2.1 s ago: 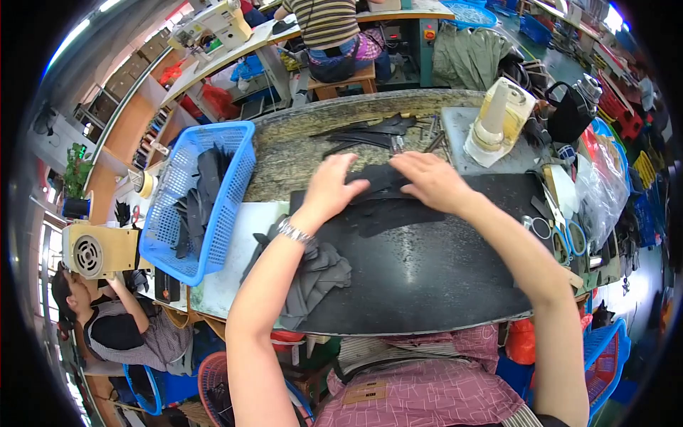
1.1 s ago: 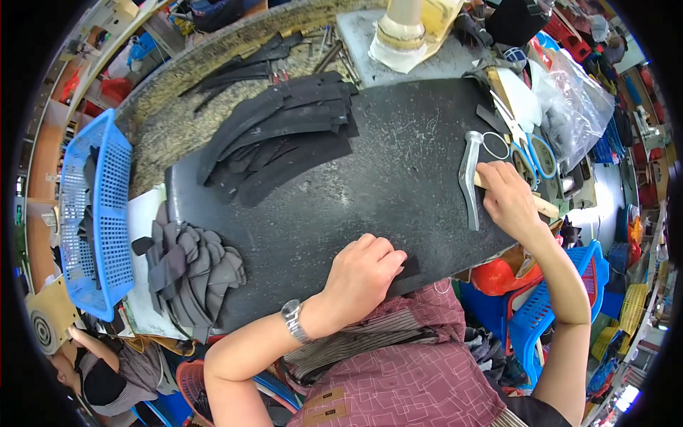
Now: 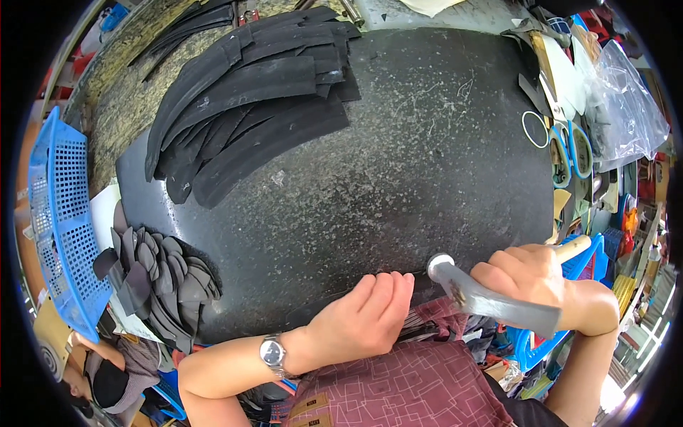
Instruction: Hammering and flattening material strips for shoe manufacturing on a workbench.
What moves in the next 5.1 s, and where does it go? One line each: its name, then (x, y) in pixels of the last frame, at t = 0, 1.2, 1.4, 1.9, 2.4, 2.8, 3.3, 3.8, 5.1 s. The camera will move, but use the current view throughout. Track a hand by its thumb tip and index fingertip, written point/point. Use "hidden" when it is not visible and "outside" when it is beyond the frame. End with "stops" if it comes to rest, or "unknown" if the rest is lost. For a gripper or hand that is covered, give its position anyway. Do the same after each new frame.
metal hammer with wooden handle: (491, 294) (417, 322) (405, 329) (365, 338) (361, 338) (350, 339) (373, 333) (361, 334) (373, 304)
black material strip: (368, 288) (337, 305) (335, 307) (327, 309) (335, 313) (337, 311) (352, 311) (359, 311) (339, 308)
left hand: (390, 307)/(405, 278) (330, 325)/(333, 300) (322, 327)/(331, 307) (308, 329)/(301, 312) (306, 339)/(302, 321) (308, 335)/(303, 320) (305, 325)/(302, 311) (321, 330)/(310, 309) (337, 323)/(317, 311)
right hand: (485, 297)/(483, 280) (422, 319)/(410, 306) (413, 323)/(398, 311) (373, 334)/(358, 319) (374, 337)/(350, 320) (365, 333)/(345, 321) (378, 332)/(360, 311) (377, 329)/(352, 313) (387, 307)/(366, 292)

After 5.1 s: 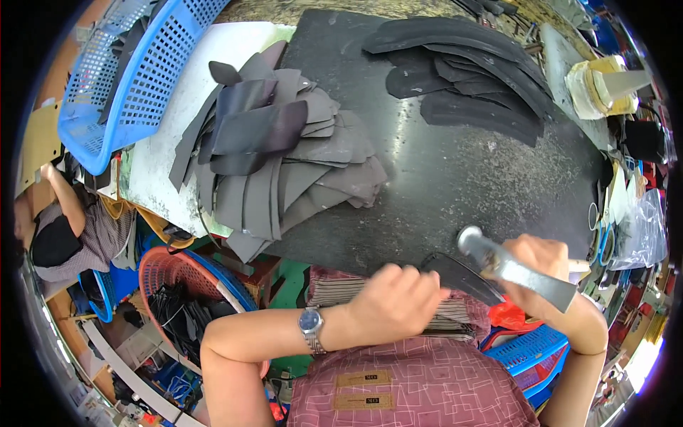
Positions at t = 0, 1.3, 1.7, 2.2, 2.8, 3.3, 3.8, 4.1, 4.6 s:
metal hammer with wooden handle: (512, 268) (524, 289) (512, 299) (536, 276) (521, 289) (496, 291) (471, 300) (453, 305) (533, 217)
black material strip: (454, 272) (423, 275) (411, 276) (435, 265) (455, 265) (441, 270) (447, 266) (445, 267) (463, 223)
left hand: (437, 289)/(435, 268) (455, 279)/(470, 262) (440, 284)/(461, 267) (470, 273)/(486, 254) (443, 273)/(462, 258) (405, 284)/(426, 265) (379, 293)/(393, 267) (373, 297)/(394, 274) (451, 256)/(458, 239)
right hand: (495, 283)/(499, 261) (520, 290)/(530, 267) (501, 301)/(510, 281) (521, 286)/(530, 265) (513, 292)/(520, 269) (491, 299)/(496, 280) (464, 302)/(469, 284) (456, 306)/(460, 286) (517, 226)/(525, 217)

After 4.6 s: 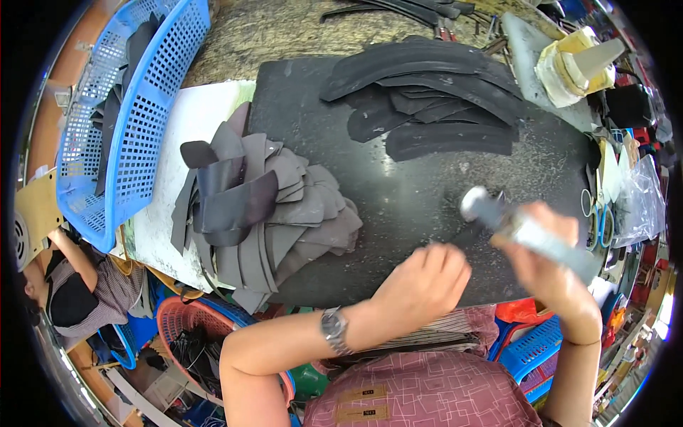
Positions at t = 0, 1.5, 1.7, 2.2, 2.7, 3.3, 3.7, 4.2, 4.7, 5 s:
metal hammer with wooden handle: (523, 232) (530, 312) (540, 306) (534, 300) (516, 301) (500, 295) (476, 305) (458, 308) (454, 308) (463, 313)
black material strip: (457, 243) (478, 180) stops
black material strip: hidden (457, 279) (457, 280) (448, 287) (440, 290) (439, 291) (419, 294) (405, 296) (427, 290) (436, 293)
left hand: (447, 277)/(452, 260) (474, 290)/(495, 276) (470, 292)/(491, 277) (467, 294)/(484, 276) (442, 296)/(462, 277) (406, 305)/(424, 278) (385, 304)/(401, 282) (377, 301)/(385, 277) (388, 309)/(395, 293) (389, 305)/(397, 287)
right hand: (507, 242)/(514, 233) (525, 319)/(531, 300) (533, 312)/(538, 294) (531, 304)/(536, 289) (519, 307)/(519, 288) (497, 301)/(497, 282) (479, 303)/(477, 284) (460, 309)/(457, 289) (458, 305)/(452, 287) (469, 311)/(457, 291)

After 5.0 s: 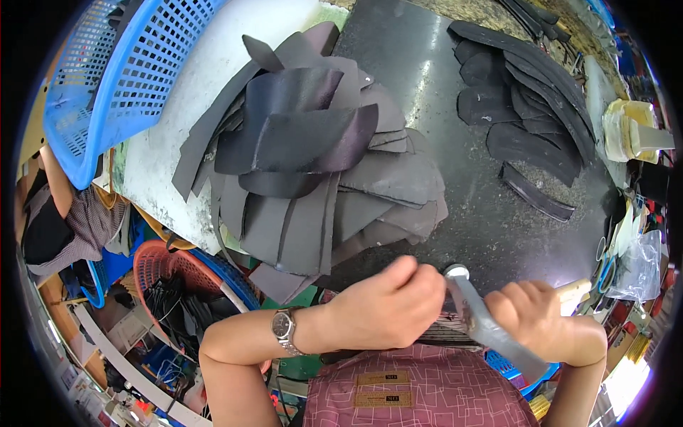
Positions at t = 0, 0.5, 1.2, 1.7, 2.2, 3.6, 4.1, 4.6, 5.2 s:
metal hammer with wooden handle: (494, 322) (493, 320) (480, 324) (524, 292) (510, 362) (529, 332) (522, 326) (515, 320) (503, 311)
black material strip: (472, 299) (478, 300) (470, 305) (455, 299) (494, 298) (468, 283) (484, 297) (466, 298) (446, 291)
left hand: (419, 302)/(433, 286) (423, 309)/(428, 290) (414, 322)/(422, 295) (437, 302)/(444, 285) (508, 305)/(532, 286) (479, 307)/(494, 292) (449, 304)/(473, 285) (429, 294)/(450, 275) (416, 287)/(435, 267)
right hand: (497, 321)/(496, 301) (497, 317)/(497, 298) (488, 319)/(489, 305) (510, 304)/(516, 286) (506, 358)/(510, 350) (529, 334)/(537, 319) (519, 326)/(528, 316) (513, 322)/(518, 304) (502, 315)/(508, 296)

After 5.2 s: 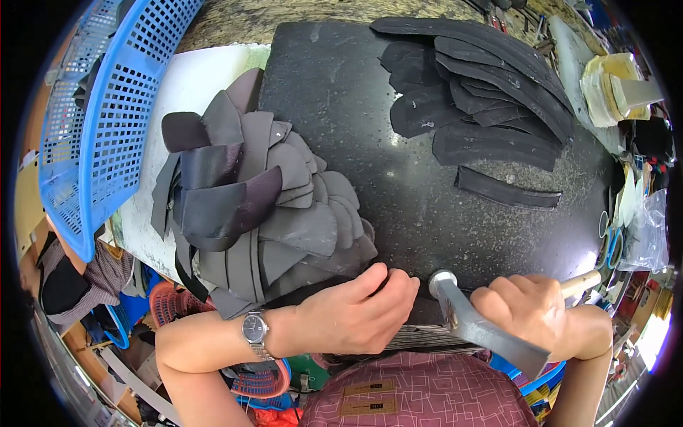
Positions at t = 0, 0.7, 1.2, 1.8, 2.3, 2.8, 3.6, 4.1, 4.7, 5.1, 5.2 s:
metal hammer with wooden handle: (483, 320) (492, 303) (530, 241) (570, 54) (598, 253) (541, 324) (525, 320) (505, 322) (474, 329) (466, 330) (467, 330)
black material strip: (418, 307) (451, 288) (502, 212) (506, 203) stops
black material strip: hidden hidden hidden (516, 67) (462, 289) (464, 296) (460, 301) (447, 309) (414, 311) stops
bunch of gray and glossy dark leather pieces: (224, 192) (224, 192) (246, 105) (222, 71) stops
left hand: (390, 305)/(406, 285) (236, 212)/(157, 122) (249, 39)/(247, 23) (496, 68)/(498, 40) (485, 298)/(496, 290) (478, 304)/(497, 291) (446, 316)/(464, 291) (413, 322)/(428, 294) (379, 324)/(389, 299) (379, 315)/(385, 296) (378, 321)/(386, 303)
right hand: (484, 323)/(486, 305) (485, 307)/(487, 290) (517, 241)/(526, 229) (556, 63)/(550, 60) (574, 251)/(584, 231) (532, 329)/(538, 309) (523, 322)/(525, 306) (506, 322)/(503, 303) (475, 329)/(469, 310) (464, 327)/(460, 308) (464, 327)/(460, 308)

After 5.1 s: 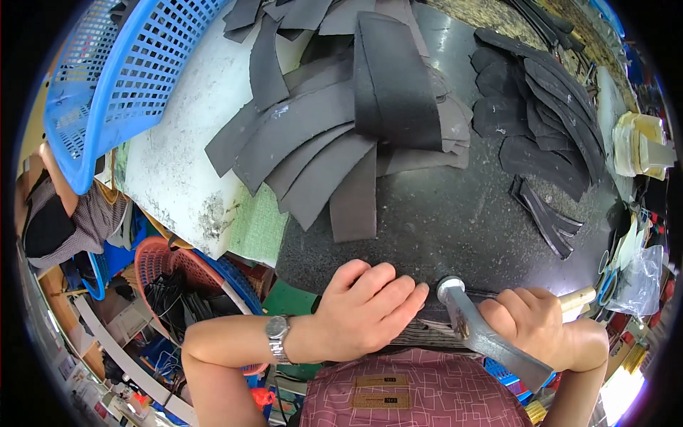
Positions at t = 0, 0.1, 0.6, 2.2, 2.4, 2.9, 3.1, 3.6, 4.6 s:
metal hammer with wooden handle: (489, 332) (490, 332) (487, 329) (482, 324) (489, 318) (499, 364) (518, 366) (543, 331) (517, 338)
black material strip: (440, 309) (441, 308) (466, 302) (459, 307) (444, 305) (491, 327) (480, 304) (480, 297) (454, 309)
left hand: (405, 307)/(419, 288) (404, 313)/(418, 295) (416, 317)/(424, 299) (417, 329)/(420, 306) (431, 321)/(420, 308) (511, 312)/(533, 267) (501, 308)/(536, 285) (488, 314)/(508, 296) (456, 324)/(475, 306)
right hand: (485, 330)/(488, 310) (486, 330)/(488, 310) (489, 324)/(488, 307) (482, 326)/(477, 310) (489, 318)/(486, 301) (491, 355)/(491, 346) (512, 357)/(517, 350) (535, 337)/(545, 321) (516, 338)/(523, 322)

